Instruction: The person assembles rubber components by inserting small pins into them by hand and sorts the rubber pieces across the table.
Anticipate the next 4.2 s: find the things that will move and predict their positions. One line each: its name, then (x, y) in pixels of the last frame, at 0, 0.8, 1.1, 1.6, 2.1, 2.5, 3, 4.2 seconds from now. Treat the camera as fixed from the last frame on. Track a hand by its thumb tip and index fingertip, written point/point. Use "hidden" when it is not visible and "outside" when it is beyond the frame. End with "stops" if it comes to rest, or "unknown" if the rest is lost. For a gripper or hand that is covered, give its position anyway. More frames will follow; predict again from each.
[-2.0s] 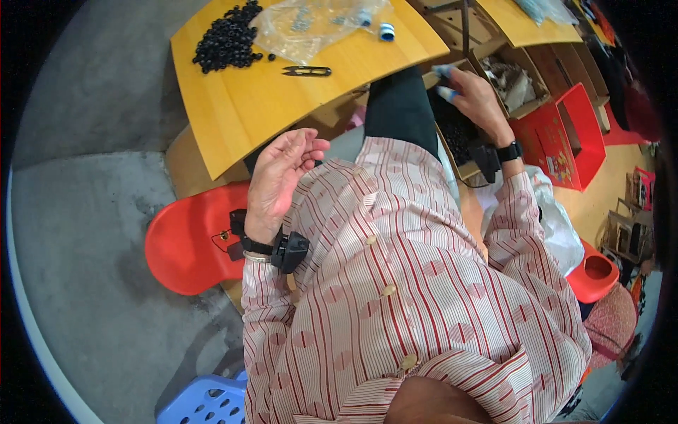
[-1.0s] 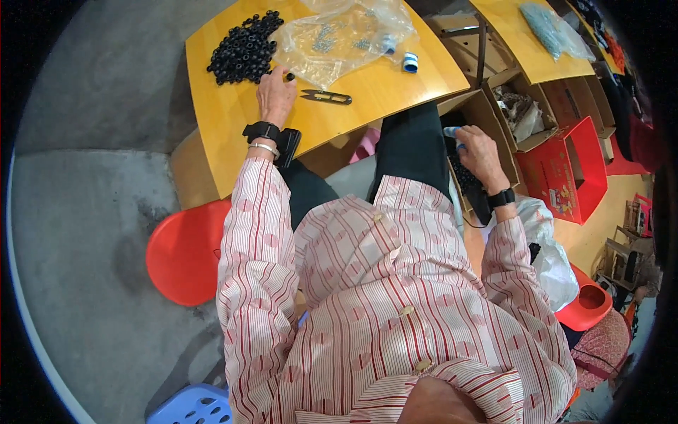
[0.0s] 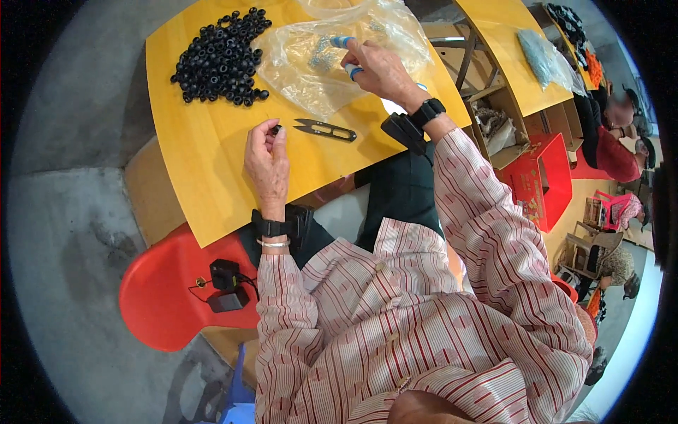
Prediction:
right hand: (359, 68)/(351, 57) (346, 71)/(345, 60) (353, 75)/(350, 64) (360, 81)/(353, 68) (374, 88)/(366, 76) (359, 94)/(348, 82) (352, 99)/(341, 88) (307, 114)/(301, 102)

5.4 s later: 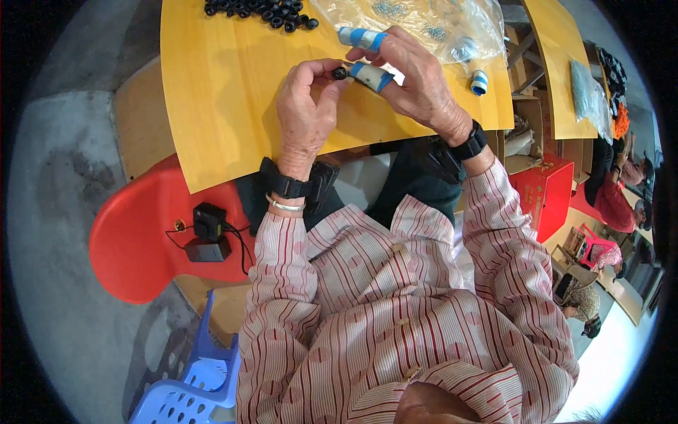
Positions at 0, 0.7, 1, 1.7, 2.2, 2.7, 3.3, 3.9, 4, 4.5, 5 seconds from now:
black rubber ring: (339, 73) (334, 74) (331, 75) (341, 76) (347, 79) (351, 82) (348, 81) (337, 75) (330, 72) (327, 76) (356, 96)
black rubber ring: hidden hidden hidden hidden hidden hidden (264, 41) hidden hidden hidden (395, 125)
left hand: (343, 83)/(334, 69) (341, 80)/(326, 68) (339, 81)/(326, 68) (345, 81)/(333, 73) (350, 86)/(336, 76) (351, 88)/(338, 80) (352, 87)/(338, 78) (348, 83)/(333, 75) (339, 79)/(323, 72) (337, 82)/(324, 76) (369, 105)/(356, 88)
right hand: (364, 73)/(357, 52) (358, 88)/(353, 68) (357, 88)/(352, 69) (346, 20)/(331, 1) (253, 9)/(229, 5) (267, 31)/(249, 33) (282, 12)/(255, 9) (291, 35)/(266, 32) (301, 33)/(283, 20) (370, 81)/(359, 65) (397, 131)/(405, 75)

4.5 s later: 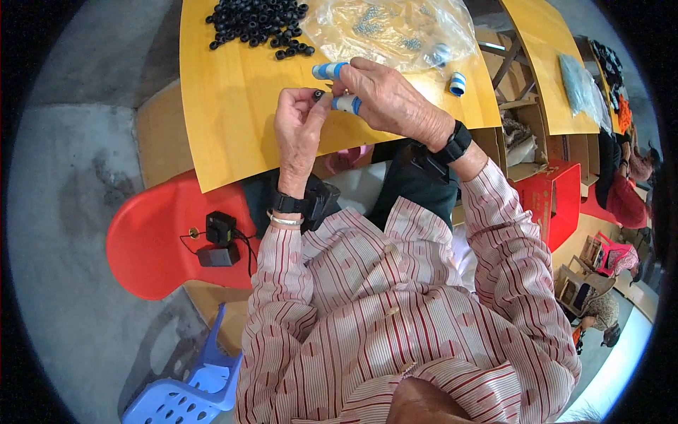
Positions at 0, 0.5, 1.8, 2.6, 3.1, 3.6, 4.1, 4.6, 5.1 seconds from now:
black rubber ring: (318, 94) (332, 104) (429, 196) (427, 197) (425, 199) (427, 202) (422, 205) (414, 202) (416, 194)
black rubber ring: hidden (358, 120) (456, 209) (448, 211) hidden hidden hidden hidden hidden
left hand: (326, 99)/(316, 95) (342, 110)/(332, 98) (439, 213)/(425, 190) (439, 211)/(423, 188) (437, 212)/(422, 195) (432, 208)/(423, 193) (420, 205)/(416, 187) (417, 201)/(412, 192) (426, 204)/(417, 192)
right hand: (355, 96)/(341, 82) (368, 129)/(364, 79) (459, 200)/(459, 163) (467, 187)/(468, 176) (465, 189)/(462, 181) (470, 188)/(464, 185) (471, 199)/(457, 200) (456, 186)/(450, 186) (458, 181)/(448, 175)

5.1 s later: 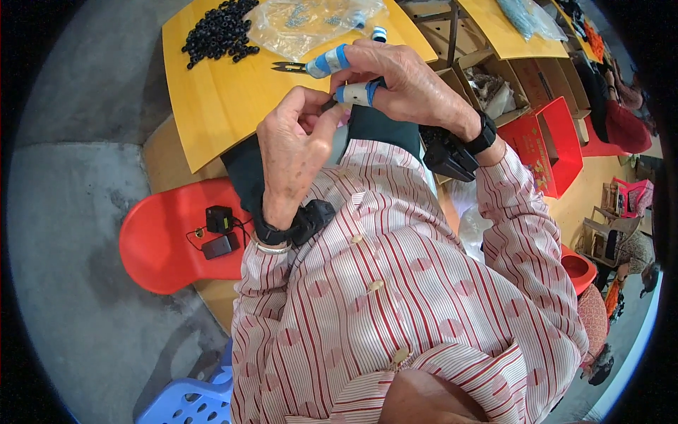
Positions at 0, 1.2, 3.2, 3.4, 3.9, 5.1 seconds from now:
black rubber ring: (326, 105) hidden (342, 109) (340, 111) (343, 115) (348, 114)
left hand: (339, 111)/(330, 105) (332, 115)/(328, 109) (333, 113)/(343, 105) (325, 114)/(335, 108) (337, 118)/(337, 111) (322, 113)/(327, 98)
right hand: (369, 87)/(341, 75) (359, 100)/(339, 86) (350, 123)/(340, 85) (349, 121)/(341, 87) (351, 119)/(344, 92) (346, 130)/(343, 93)

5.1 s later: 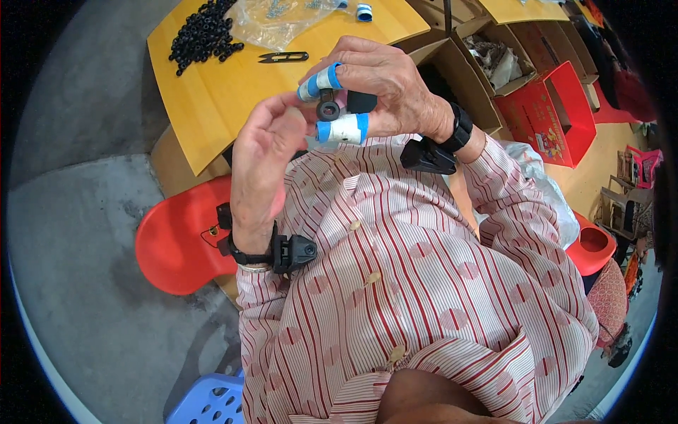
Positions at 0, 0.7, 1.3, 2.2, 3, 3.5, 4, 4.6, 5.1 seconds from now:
black rubber ring: (328, 110) (318, 123) (318, 127) (385, 87) hidden hidden hidden hidden hidden
black rubber ring: (326, 95) (318, 111) hidden hidden hidden hidden hidden hidden hidden
left hand: (298, 117)/(305, 94) (338, 154)/(313, 89) (336, 156)/(311, 103) (278, 138)/(271, 109) (209, 106)/(208, 99) (186, 72)/(172, 70) (192, 73)/(185, 66) (193, 82)/(194, 79) (219, 60)/(219, 70)
right hand: (329, 128)/(319, 89) (328, 142)/(326, 104) (331, 146)/(328, 118) (387, 97)/(396, 81) (473, 105)/(464, 91) (414, 101)/(398, 90) (379, 104)/(368, 102) (385, 96)/(377, 90) (380, 96)/(372, 87)

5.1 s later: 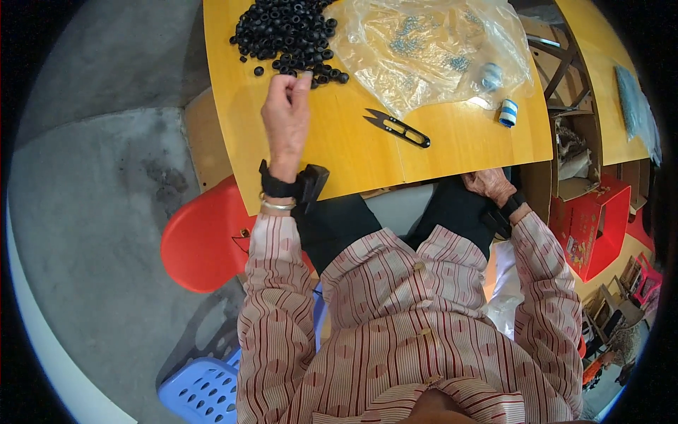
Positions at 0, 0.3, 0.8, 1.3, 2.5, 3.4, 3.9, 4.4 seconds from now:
small bunch of black rubber rings: (327, 75) (321, 75) (324, 84) (330, 97) (330, 97) (328, 95) (333, 87) (320, 94)
left hand: (308, 79)/(303, 90) (335, 75)/(306, 56) (340, 86)/(318, 69) (311, 81)/(298, 62) (315, 79)/(314, 72) (327, 86)/(305, 73) (357, 112)/(347, 75) (334, 97)/(330, 84)

